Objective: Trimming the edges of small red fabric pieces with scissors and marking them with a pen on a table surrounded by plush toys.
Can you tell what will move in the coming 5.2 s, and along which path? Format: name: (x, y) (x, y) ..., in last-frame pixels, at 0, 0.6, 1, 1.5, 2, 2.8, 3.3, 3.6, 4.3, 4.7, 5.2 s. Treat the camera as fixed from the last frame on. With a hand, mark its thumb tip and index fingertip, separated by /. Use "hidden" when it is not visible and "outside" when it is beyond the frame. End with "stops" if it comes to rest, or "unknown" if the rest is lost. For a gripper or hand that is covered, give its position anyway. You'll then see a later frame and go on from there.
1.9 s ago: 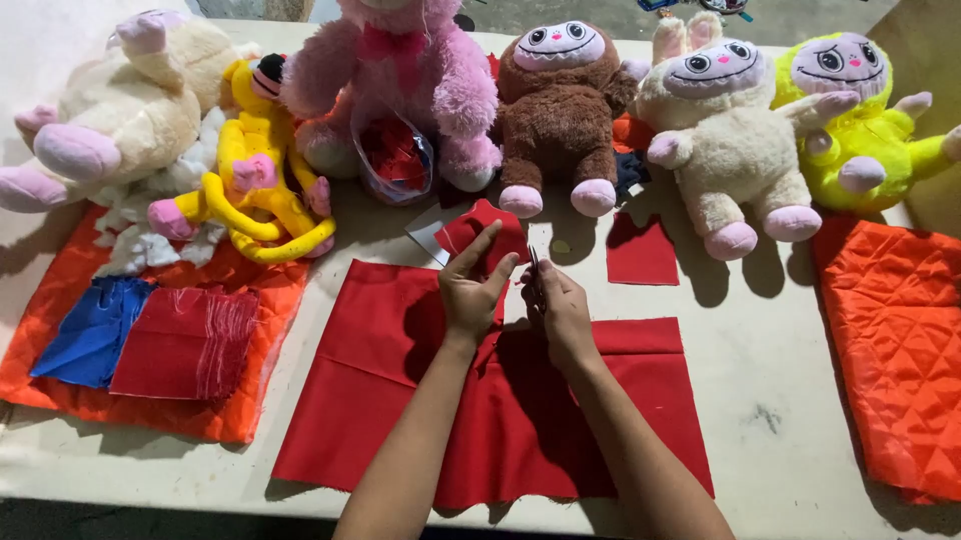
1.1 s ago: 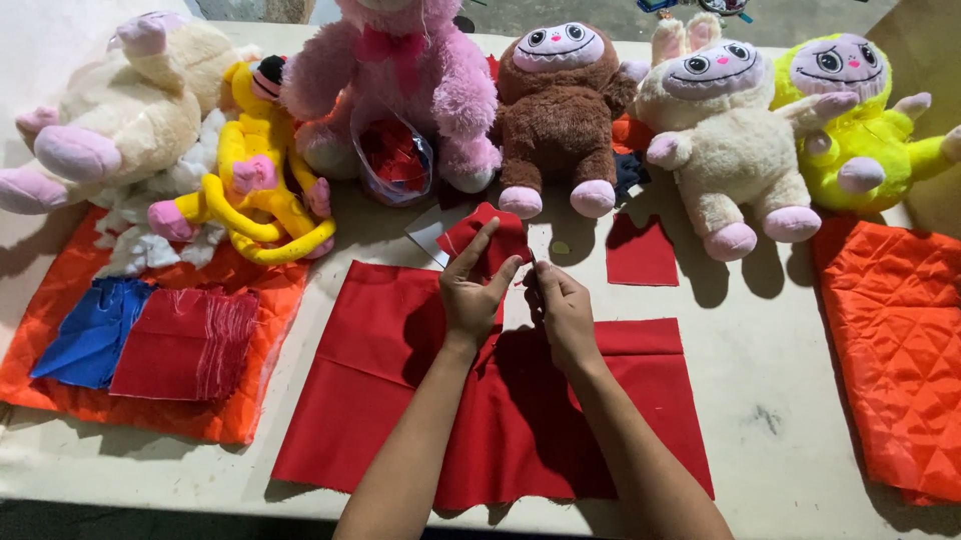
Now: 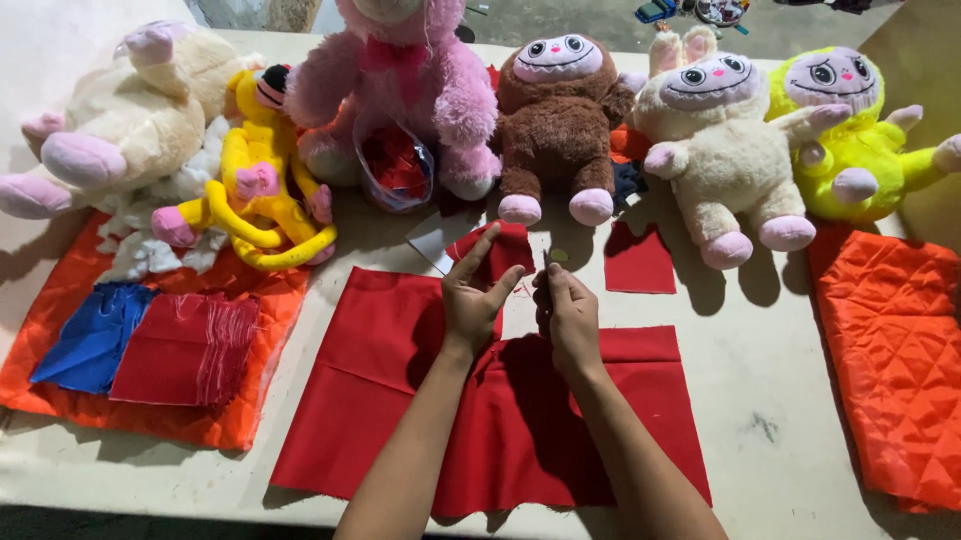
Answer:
small red fabric piece with white outline: (499, 249) (511, 253) (510, 255) (515, 256) (512, 260) (515, 277) (535, 301) (533, 299) (546, 275) (540, 262) (542, 267)
small dark scissors: (547, 280) (545, 278) (543, 279) (551, 278) (552, 277) (573, 272) (576, 267) (570, 269) (604, 268) (600, 263) (595, 266)
left hand: (525, 269)/(493, 223) (537, 276)/(507, 227) (537, 278)/(509, 229) (541, 278)/(514, 229) (536, 277)/(507, 228) (473, 253)/(476, 218) (535, 290)/(532, 272) (528, 273)/(530, 273) (533, 277)/(531, 278) (514, 262)/(522, 259) (525, 277)/(526, 259)
right hand: (556, 265)/(536, 286) (554, 264)/(540, 291) (551, 265)/(538, 296) (560, 264)/(548, 295) (563, 265)/(546, 292) (557, 270)/(554, 263) (562, 268)/(554, 256) (550, 278)/(552, 269) (585, 259)/(586, 260) (611, 247)/(586, 252) (578, 259)/(580, 260)

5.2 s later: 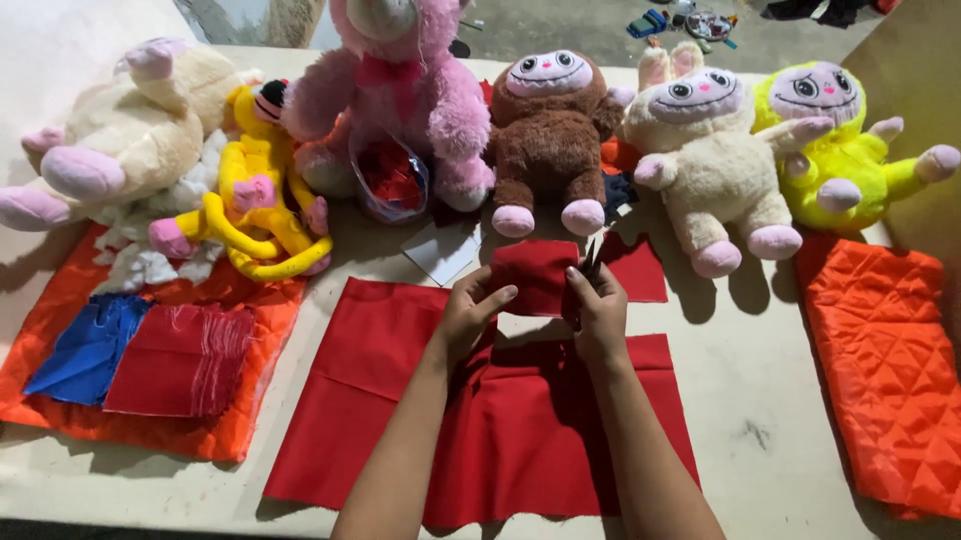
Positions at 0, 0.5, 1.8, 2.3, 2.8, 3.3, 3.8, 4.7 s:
small red fabric piece with white outline: (535, 276) (524, 297) (520, 280) (516, 268) (501, 257) (513, 257) (514, 260) (506, 270)
small dark scissors: (587, 274) (565, 277) (581, 268) (578, 275) (553, 293) (532, 299) stops
left hand: (518, 286)/(519, 269) (494, 268)/(506, 276) (516, 274)/(520, 274) (502, 279)/(470, 220) (500, 275)/(485, 237) (516, 281)/(496, 236) (521, 287)/(495, 237) (528, 287)/(486, 254)
right hand: (570, 268)/(573, 269) (546, 285)/(548, 276) (565, 269)/(558, 267) (550, 277)/(556, 271) (567, 273)/(531, 287) (539, 288)/(521, 300) stops

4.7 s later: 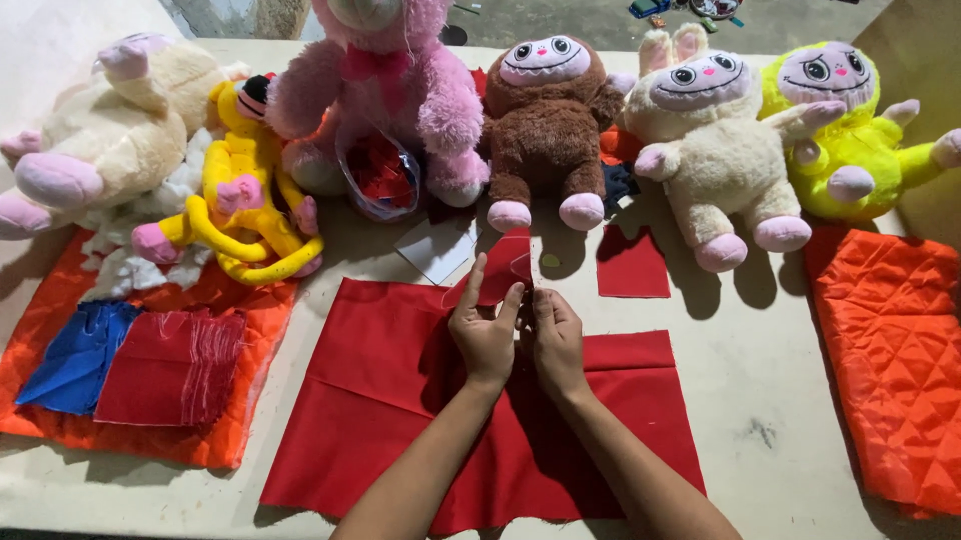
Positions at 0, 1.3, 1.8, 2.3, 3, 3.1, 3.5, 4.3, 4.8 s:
small red fabric piece with white outline: (500, 270) (501, 271) (501, 271) (502, 271) (510, 271) (512, 272) (518, 275) (529, 279) (535, 282)
small dark scissors: (530, 297) (532, 298) (531, 299) (533, 296) (542, 293) (544, 293) (552, 288) (561, 286) (570, 285)
left hand: (524, 288)/(479, 254) (524, 291)/(478, 259) (524, 292)/(479, 262) (526, 292)/(480, 261) (533, 298)/(488, 265) (534, 299)/(491, 264) (543, 299)/(498, 263) (552, 305)/(511, 267) (553, 308)/(513, 268)
right hand: (540, 291)/(518, 305) (541, 292)/(523, 309) (539, 294)/(518, 307) (541, 293)/(521, 309) (553, 288)/(532, 304) (553, 286)/(531, 302) (564, 282)/(542, 291) (568, 279)/(546, 295) (580, 268)/(556, 289)

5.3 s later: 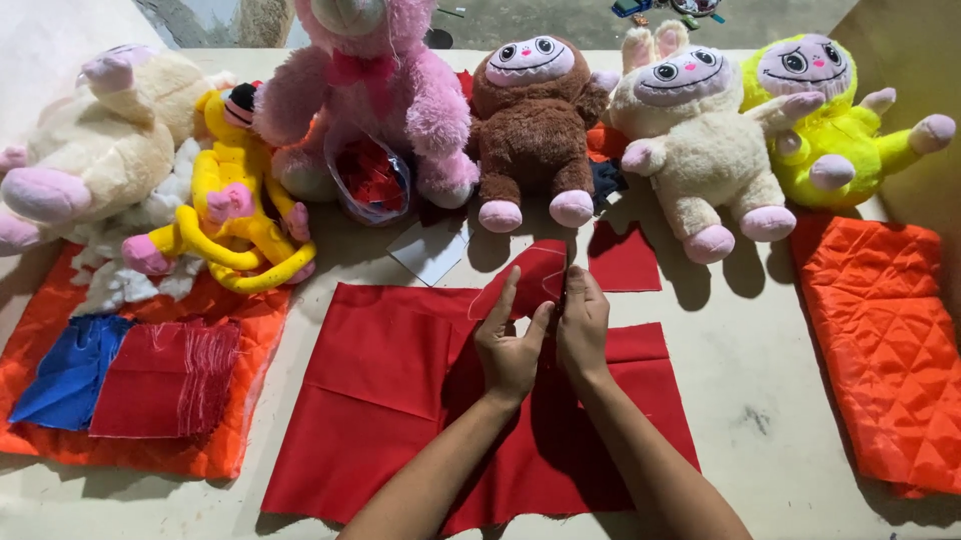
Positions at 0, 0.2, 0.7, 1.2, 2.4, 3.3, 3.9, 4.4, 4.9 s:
small red fabric piece with white outline: (532, 279) (528, 279) (531, 277) (534, 278) (528, 277) (495, 256) stops
small dark scissors: (565, 278) (566, 275) (566, 277) (569, 275) (563, 273) (523, 296) stops
left hand: (548, 305)/(511, 267) (545, 304)/(508, 266) (546, 305)/(510, 266) (549, 306)/(514, 268) (543, 301)/(504, 263) (509, 284)/(475, 236) (516, 292)/(488, 237) (516, 292)/(486, 238) (513, 291)/(480, 235)
right hand: (574, 265)/(552, 291) (575, 264)/(555, 294) (574, 268)/(550, 293) (577, 262)/(555, 292) (572, 264)/(557, 296) (527, 287)/(512, 294) (533, 283)/(518, 300) stops

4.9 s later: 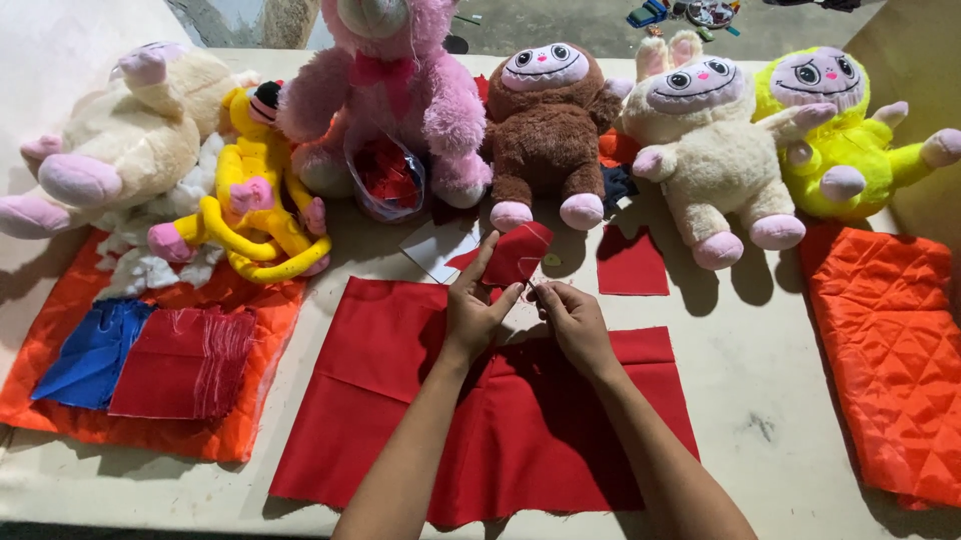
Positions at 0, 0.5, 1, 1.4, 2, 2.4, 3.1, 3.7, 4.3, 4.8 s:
small dark scissors: (536, 295) (536, 296) (537, 295) (538, 294) (538, 296) (540, 295) (543, 293) (540, 300) (559, 282) (546, 290)
left hand: (523, 289)/(492, 233) (523, 289)/(491, 231) (526, 291)/(494, 234) (529, 294)/(499, 237) (531, 295)/(500, 237) (535, 296)/(503, 238) (536, 300)/(504, 243) (534, 294)/(498, 238) (504, 281)/(507, 240) (511, 273)/(509, 248)
right hand: (542, 282)/(527, 297) (541, 284)/(524, 298) (545, 283)/(527, 297) (548, 283)/(532, 296) (542, 285)/(524, 296) (547, 283)/(531, 300) (548, 285)/(532, 299) (547, 283)/(532, 299) (545, 294)/(543, 255) (543, 293)/(532, 268)

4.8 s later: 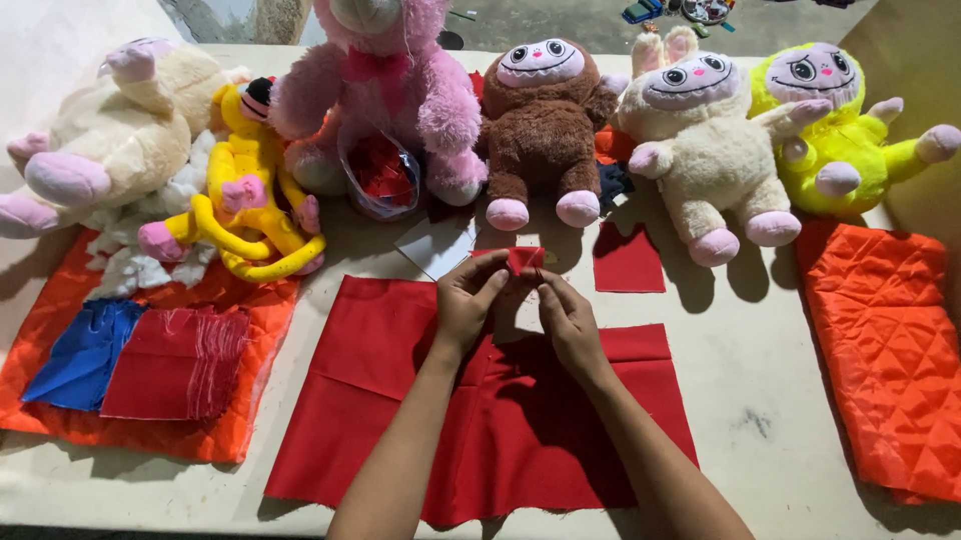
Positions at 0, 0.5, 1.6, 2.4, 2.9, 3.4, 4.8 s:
small red fabric piece with white outline: (521, 262) (523, 265) (529, 265) (539, 273) (543, 276) (542, 282) (543, 303)
small dark scissors: (542, 288) (531, 296) (533, 298) (536, 312) (539, 315) (542, 320) (540, 333)
left hand: (507, 272)/(505, 247) (514, 275)/(508, 251) (520, 282)/(514, 251) (529, 287)/(522, 257) (534, 294)/(529, 262) (528, 296)/(526, 263) (512, 337)/(523, 307)
right hand: (539, 291)/(528, 267) (533, 290)/(517, 294) (535, 289)/(523, 304) (533, 287)/(525, 306) (538, 281)/(535, 308) (532, 282)/(530, 309) (536, 325)/(535, 318)

